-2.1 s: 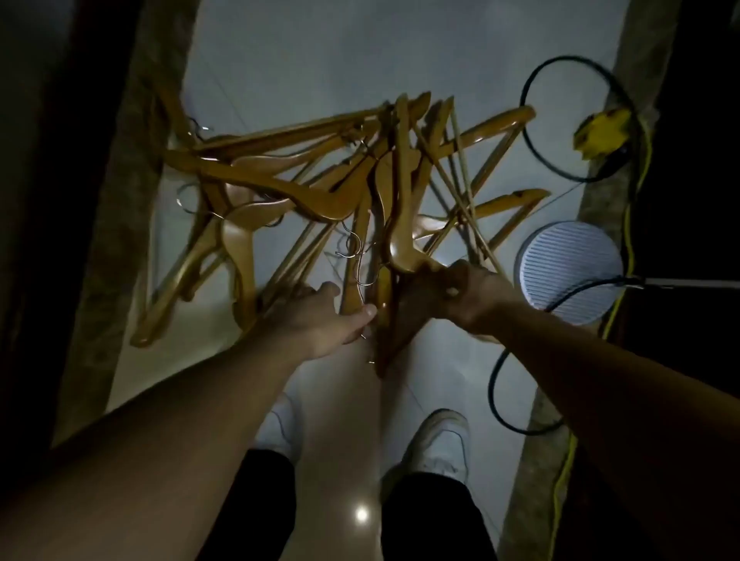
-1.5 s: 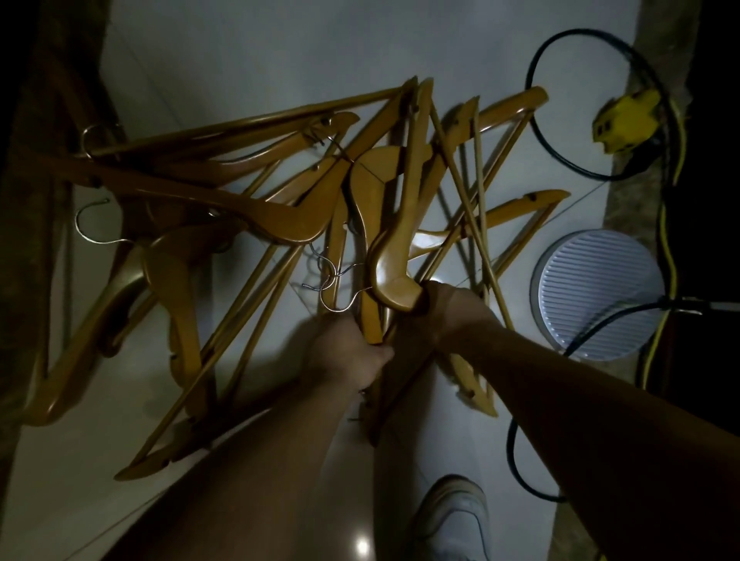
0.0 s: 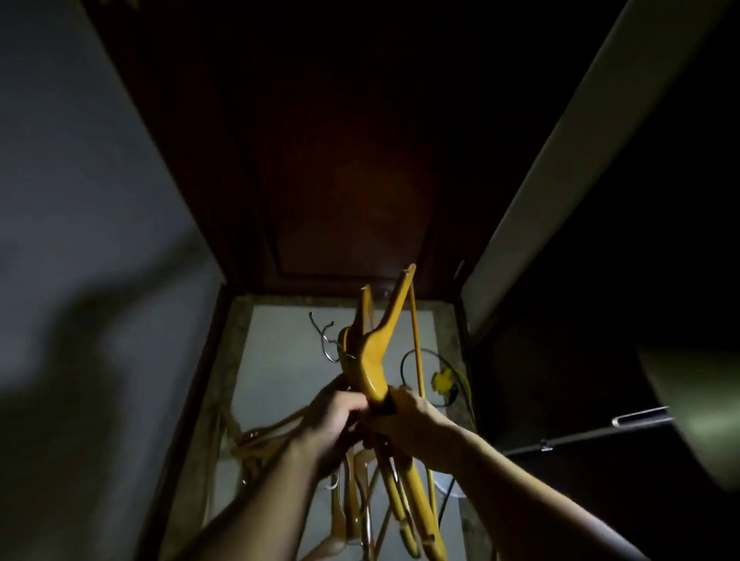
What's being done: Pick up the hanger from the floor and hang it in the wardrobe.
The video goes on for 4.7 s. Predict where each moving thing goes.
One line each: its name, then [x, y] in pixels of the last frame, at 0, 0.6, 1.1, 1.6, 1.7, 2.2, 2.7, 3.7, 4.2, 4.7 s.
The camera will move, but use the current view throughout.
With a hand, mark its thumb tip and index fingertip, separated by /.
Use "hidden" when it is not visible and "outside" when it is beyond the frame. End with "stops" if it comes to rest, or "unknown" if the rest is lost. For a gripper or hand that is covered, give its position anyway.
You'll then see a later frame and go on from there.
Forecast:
wooden hanger with metal hook: [353, 349] outside hidden hidden hidden hidden hidden hidden hidden hidden

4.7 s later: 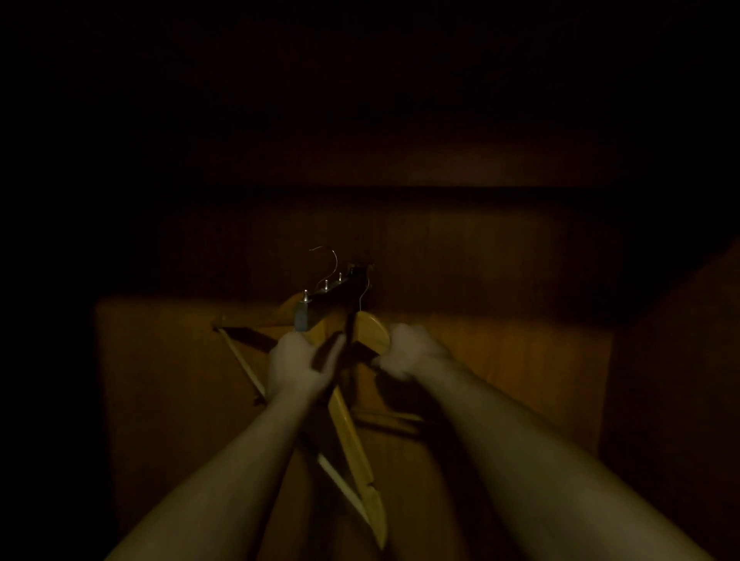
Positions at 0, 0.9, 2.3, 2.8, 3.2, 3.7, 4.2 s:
wooden hanger with metal hook: [308, 320] [238, 396] [381, 318] [359, 321] [356, 333] stops
left hand: [341, 335]/[325, 356] [290, 408]/[264, 450] [307, 364]/[299, 354] [291, 364]/[285, 358] [294, 377]/[284, 381] [298, 371]/[283, 383] [274, 371]/[261, 379]
right hand: [373, 362]/[383, 352] [269, 498]/[268, 505] [408, 345]/[425, 360] [392, 341]/[403, 360] [387, 355]/[405, 372] [385, 351]/[408, 375] [393, 360]/[410, 341]

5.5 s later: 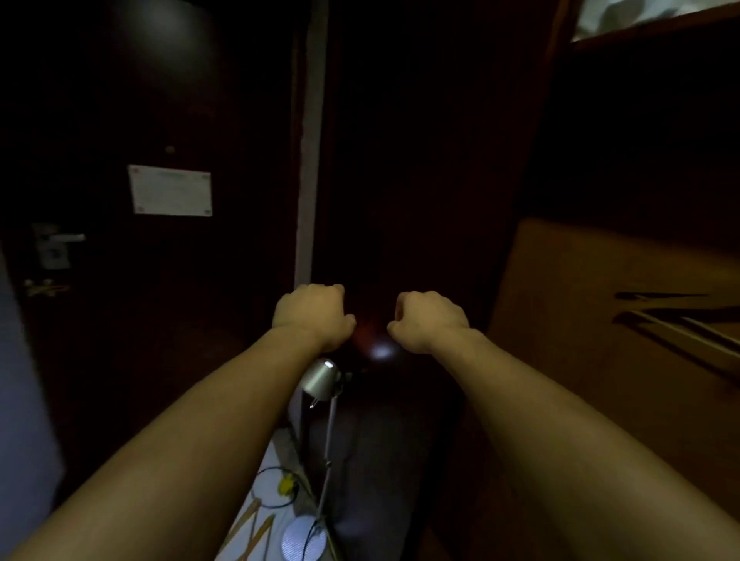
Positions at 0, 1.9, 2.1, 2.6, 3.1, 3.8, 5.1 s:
left hand: [354, 312]/[339, 295] [163, 393]/[156, 390] [166, 409]/[154, 407] [164, 471]/[168, 465] [181, 538]/[175, 540] outside outside
right hand: [390, 323]/[397, 316] [185, 399]/[194, 394] [190, 416]/[198, 412] [196, 465]/[205, 463] [217, 540]/[221, 539] outside outside

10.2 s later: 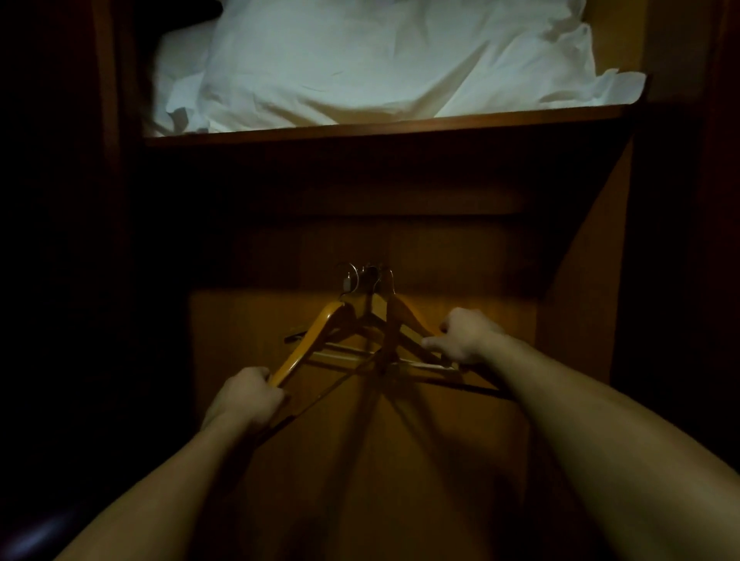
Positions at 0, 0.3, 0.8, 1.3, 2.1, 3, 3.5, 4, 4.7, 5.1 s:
thick glossy wooden hanger: [336, 318] [342, 319] [376, 331] [384, 324] [380, 329] [384, 330] [388, 327] [393, 326] [393, 326] [391, 310]
glossy wooden hanger: [399, 310] [422, 305] [404, 297] [406, 285] [381, 295] [379, 301] stops
left hand: [282, 389]/[278, 386] [273, 378]/[274, 381] [296, 386]/[293, 383] [312, 360]/[308, 361] [310, 367]/[306, 366] [316, 370]/[312, 368] [322, 372]/[318, 369] [326, 379]/[322, 377] [325, 379]/[323, 375] [328, 365]/[329, 364]
right hand: [421, 342]/[440, 349] [452, 323]/[473, 333] [437, 311]/[450, 314] [448, 295]/[448, 286] [416, 309]/[420, 307] [415, 331]/[420, 323] [404, 264]/[398, 299] [390, 283]/[395, 285] [399, 288]/[391, 288] [407, 335]/[413, 340]

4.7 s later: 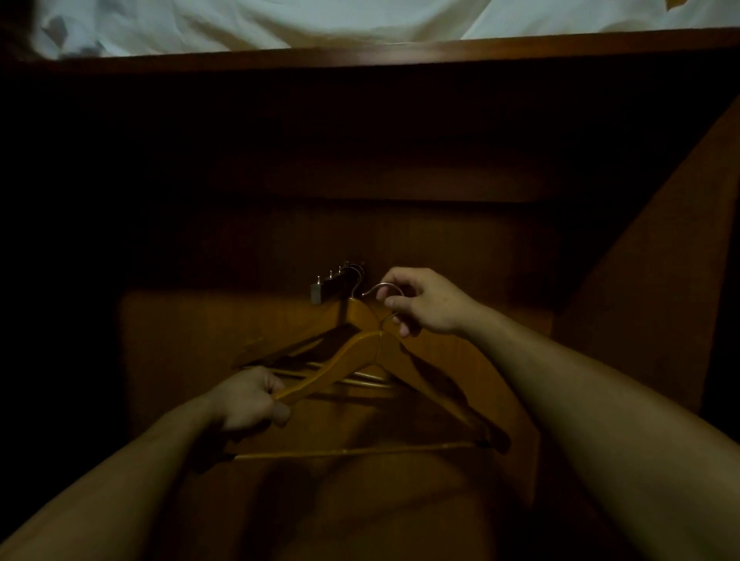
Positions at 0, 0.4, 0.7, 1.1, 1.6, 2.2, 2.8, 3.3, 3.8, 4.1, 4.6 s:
thick glossy wooden hanger: [378, 349] [375, 325] [375, 311] [363, 305] [351, 319] [349, 322] [344, 319] [351, 320] [351, 320] hidden hidden
left hand: [284, 422]/[281, 419] [289, 401]/[289, 402] [319, 358]/[306, 365] [310, 336]/[305, 348] [302, 352]/[301, 365] [304, 351]/[299, 365] [285, 358]/[268, 339] [264, 414]/[235, 375] outside unknown
right hand: [387, 297]/[376, 297] [396, 360]/[402, 362] [395, 343]/[412, 356] [387, 329]/[399, 327] [375, 341]/[387, 337] [372, 342]/[395, 336] [385, 354]/[398, 350] [337, 403]/[341, 385] outside unknown

